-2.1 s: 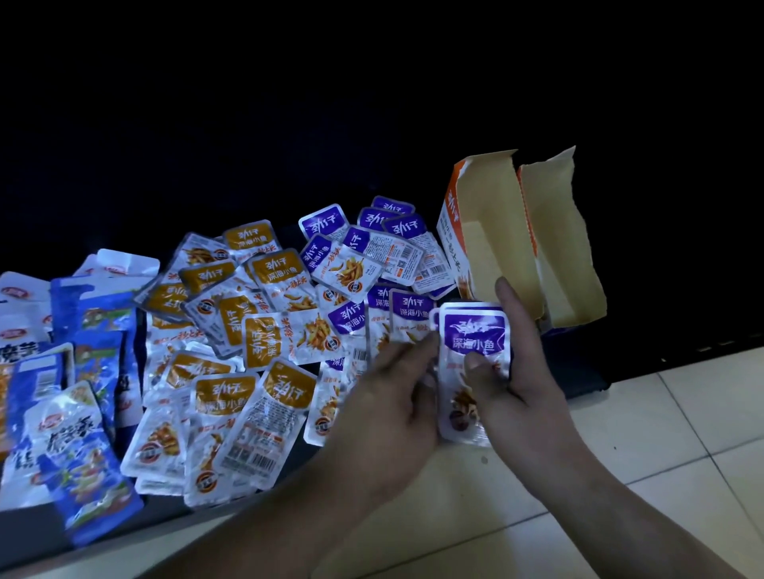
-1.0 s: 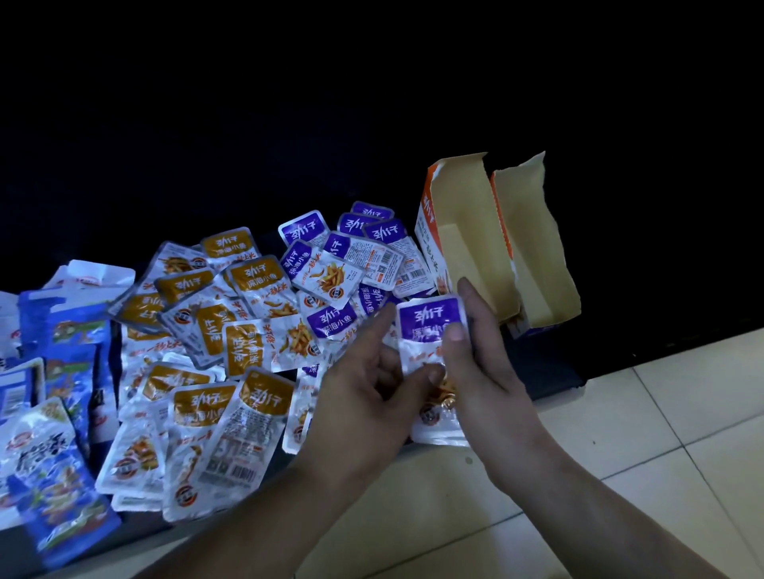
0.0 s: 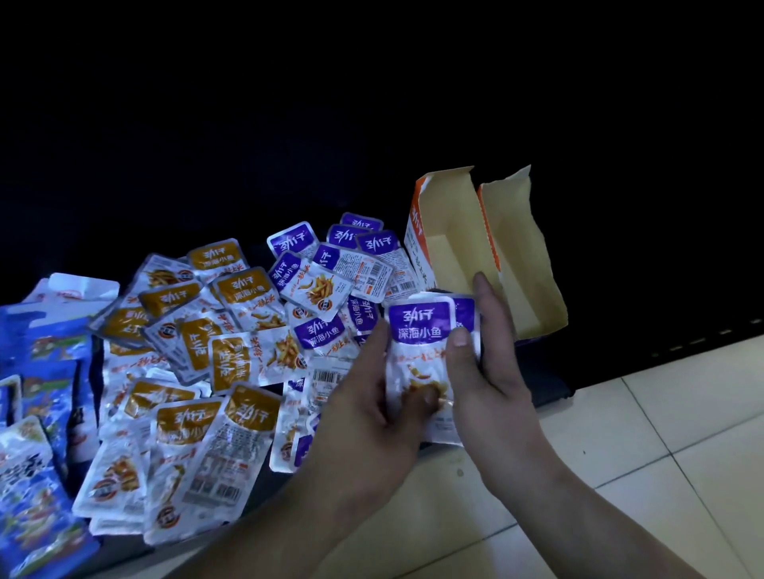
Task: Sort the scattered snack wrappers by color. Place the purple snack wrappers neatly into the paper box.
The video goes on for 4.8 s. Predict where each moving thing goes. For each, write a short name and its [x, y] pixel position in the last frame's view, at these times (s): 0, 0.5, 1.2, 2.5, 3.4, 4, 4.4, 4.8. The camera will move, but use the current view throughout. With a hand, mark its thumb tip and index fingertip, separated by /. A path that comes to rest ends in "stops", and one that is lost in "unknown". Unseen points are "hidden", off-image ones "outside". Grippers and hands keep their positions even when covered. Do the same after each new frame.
orange-sided paper box: [450, 239] [450, 239] [445, 265] [450, 272] [459, 287] stops
paper box with torn edge: [523, 257] [523, 257] [523, 257] [523, 257] [529, 341] [536, 334] stops
stack of purple snack packets: [427, 364] [497, 341] [575, 351] [531, 325] [528, 298] [518, 290] [522, 289] [527, 292]
left hand: [430, 386]/[406, 316] [508, 369]/[474, 287] [472, 382]/[477, 380] [516, 332]/[524, 257] [465, 358]/[488, 289] [484, 371]/[495, 307] [484, 373]/[495, 318] [489, 377]/[493, 322]
right hand: [456, 332]/[476, 279] [508, 327]/[555, 255] [581, 343]/[632, 271] [531, 342]/[545, 245] [528, 308]/[552, 214] [524, 307]/[548, 221] [541, 281]/[552, 220] [551, 288]/[563, 241]

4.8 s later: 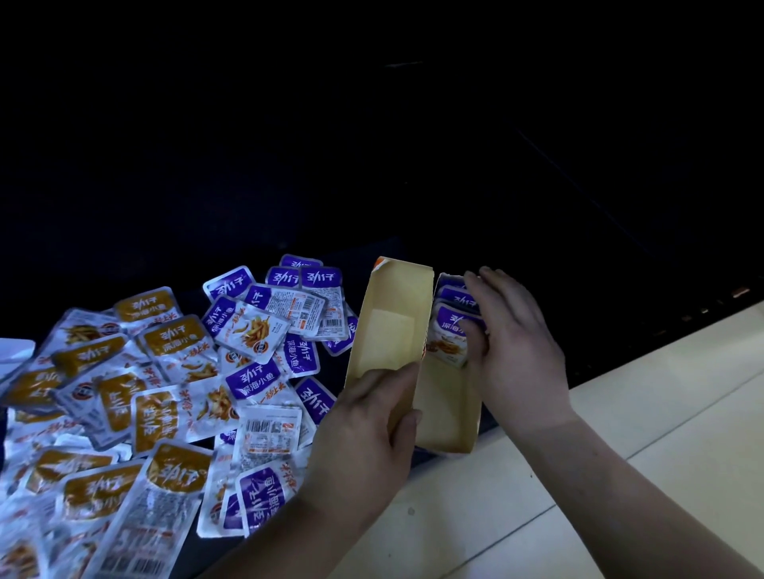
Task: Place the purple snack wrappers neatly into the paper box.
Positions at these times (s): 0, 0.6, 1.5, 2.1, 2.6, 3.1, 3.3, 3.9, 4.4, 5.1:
orange-sided paper box: [390, 328] [391, 343] [398, 344] stops
paper box with torn edge: [451, 364] [466, 362] [466, 354] stops
stack of purple snack packets: hidden hidden [266, 495] [266, 495] [266, 495] [237, 461] [256, 453] [271, 423] [266, 481] [296, 438]
purple snack packet: [261, 389] [261, 389] [261, 389] [261, 389] [261, 389] [261, 389] [261, 389] [261, 389] [261, 389] [218, 441]
orange snack packet with barcode: [152, 511] [152, 511] [152, 511] [151, 508] [151, 506] [127, 524] [116, 532] [76, 562] hidden hidden
left hand: [416, 413]/[415, 359] [402, 436]/[386, 388] [393, 434]/[390, 384] [266, 503]/[264, 444] [184, 555]/[176, 483] [214, 496]/[194, 439] [247, 483]/[212, 414] [138, 473]/[128, 407] [234, 415]/[209, 384] [190, 439]/[180, 393]
right hand: [471, 322]/[477, 278] [467, 350]/[479, 312] [456, 377]/[469, 318] [311, 447]/[309, 410] [251, 509]/[247, 414] [228, 483]/[256, 393] [247, 471]/[280, 383] [282, 403]/[273, 401] [288, 466]/[269, 423] [303, 425]/[336, 359]

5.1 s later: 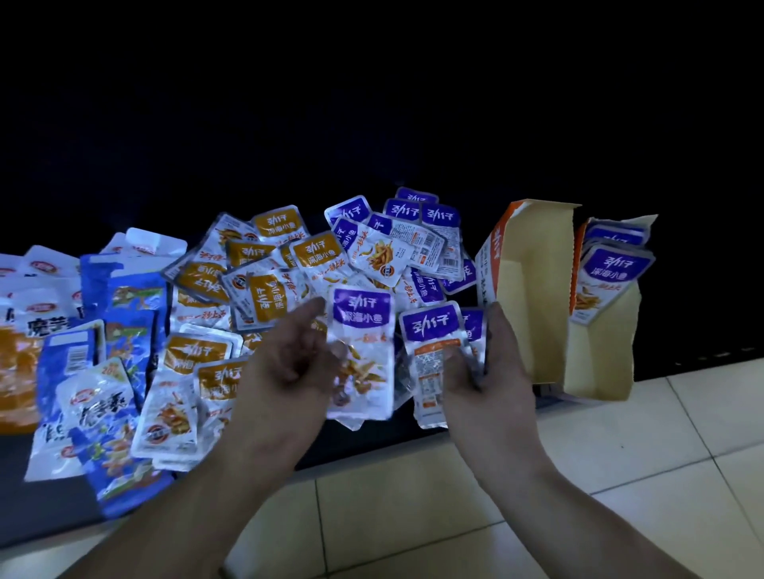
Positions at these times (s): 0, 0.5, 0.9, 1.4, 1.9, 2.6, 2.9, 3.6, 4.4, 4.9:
stack of purple snack packets: [439, 362] [412, 373] [441, 358] [427, 363] [403, 373] [379, 380] [406, 373] [429, 371] [431, 376] [441, 380]
purple snack packet: [361, 352] [377, 369] [334, 363] [349, 359] [337, 365] hidden hidden hidden hidden hidden
left hand: [342, 345]/[335, 304] [352, 359]/[364, 340] [339, 360]/[335, 336] [343, 358]/[339, 332] [331, 361]/[333, 348] [353, 380]/[363, 368] [353, 376]/[329, 333] [328, 369]/[319, 318] [398, 379]/[393, 335] [354, 385]/[343, 327]
right hand: [442, 352]/[477, 295] [422, 364]/[432, 312] [442, 354]/[460, 296] [428, 363]/[440, 302] [415, 382]/[410, 324] [368, 385]/[392, 326] [401, 374]/[432, 294] [432, 368]/[453, 300] [430, 364]/[472, 302] [437, 366]/[472, 307]

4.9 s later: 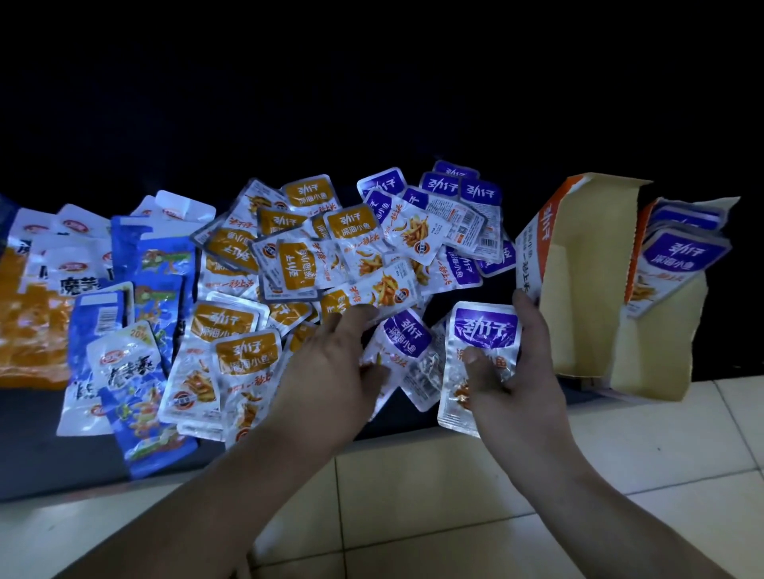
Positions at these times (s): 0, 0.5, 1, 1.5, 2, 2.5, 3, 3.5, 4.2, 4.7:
orange-sided paper box: [580, 276] [580, 276] [580, 276] [580, 276] [580, 276] [580, 276] [580, 276] [580, 276] [548, 257] [563, 260]
paper box with torn edge: [664, 301] [664, 301] [664, 301] [664, 301] [664, 301] [664, 301] [664, 301] [664, 301] [653, 341] outside
stack of purple snack packets: [479, 367] [479, 357] [478, 368] [503, 371] [447, 342] [488, 332] [726, 345] outside [651, 299] [669, 307]
orange snack packet: [370, 294] [371, 275] [377, 294] stops
left hand: [383, 366]/[375, 304] [362, 344]/[362, 297] [429, 348]/[444, 309] [417, 341]/[413, 333] [458, 391]/[446, 375] [482, 358]/[464, 272] [670, 356]/[695, 273] [731, 379]/[749, 298] [575, 340]/[586, 294] [660, 373]/[639, 248]
right hand: [473, 351]/[517, 291] [480, 338]/[521, 278] [492, 331]/[524, 274] [531, 336]/[529, 290] [496, 312]/[485, 274] [496, 321]/[531, 249] [744, 327]/outside outside [661, 283]/[732, 214] [675, 301]/[754, 240]

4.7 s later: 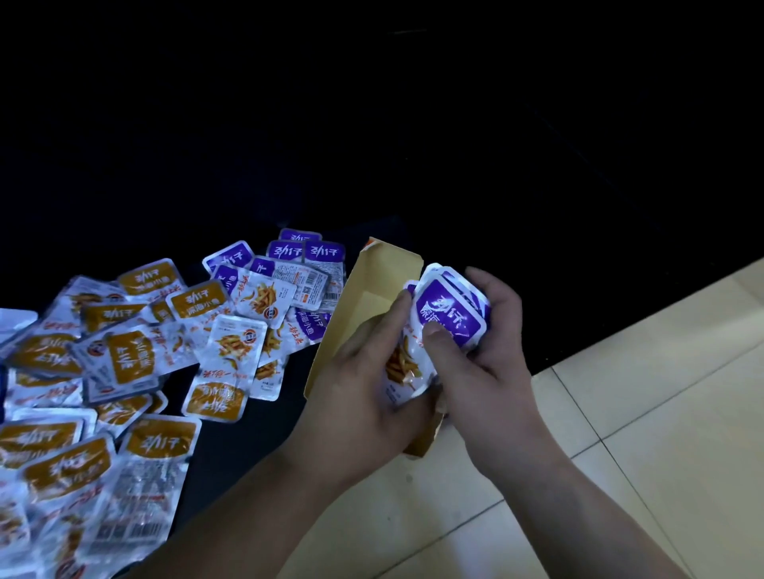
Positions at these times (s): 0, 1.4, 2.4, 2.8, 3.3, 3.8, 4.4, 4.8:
orange-sided paper box: [364, 308] [363, 324] [361, 327] [357, 326] [357, 326] [361, 326] [390, 333] [390, 333]
paper box with torn edge: [430, 382] [430, 382] [434, 357] [430, 350] [427, 344] [431, 344] [452, 328] [450, 324]
stack of purple snack packets: [434, 334] [427, 355] [422, 364] [421, 350] [419, 351] [450, 337] stops
left hand: [441, 391]/[404, 292] [390, 393]/[401, 324] [406, 435]/[405, 393] [406, 430]/[397, 401] [405, 423]/[399, 344] [396, 418]/[384, 358] [349, 387]/[358, 359] [232, 420]/[234, 374]
right hand: [434, 330]/[466, 275] [430, 360]/[464, 274] [419, 379]/[448, 307] [423, 365]/[442, 291] [426, 358]/[468, 285] [420, 376]/[456, 321] [431, 372]/[455, 313] [269, 382]/[275, 331]

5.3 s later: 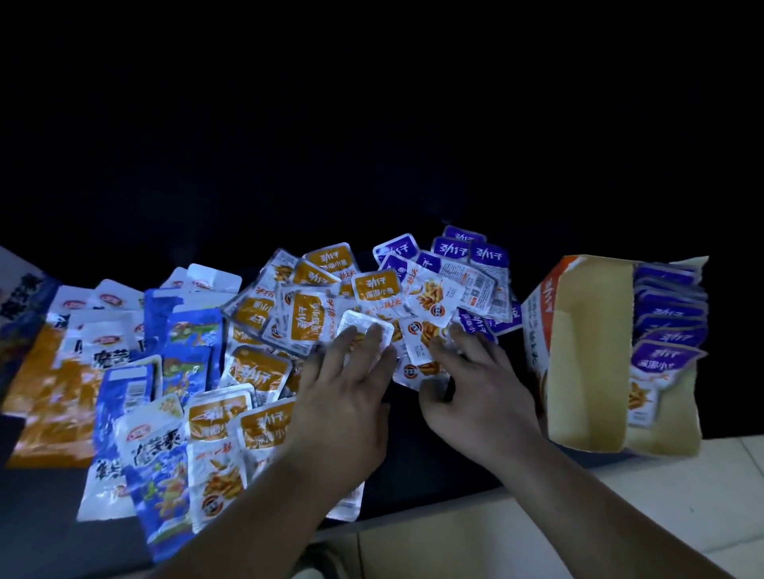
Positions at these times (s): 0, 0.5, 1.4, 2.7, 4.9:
stack of purple snack packets: [439, 293] [439, 293] [463, 320] [445, 386] [518, 439]
orange snack packet with barcode: [340, 478] [358, 465] stops
left hand: [379, 406]/[378, 356] [379, 380]/[381, 336] [470, 345]/[493, 284] [421, 381]/[413, 345] [491, 458]/[505, 410]
right hand: [427, 378]/[430, 328] [436, 385]/[435, 321] [491, 389]/[504, 313] [475, 423]/[460, 380] unknown

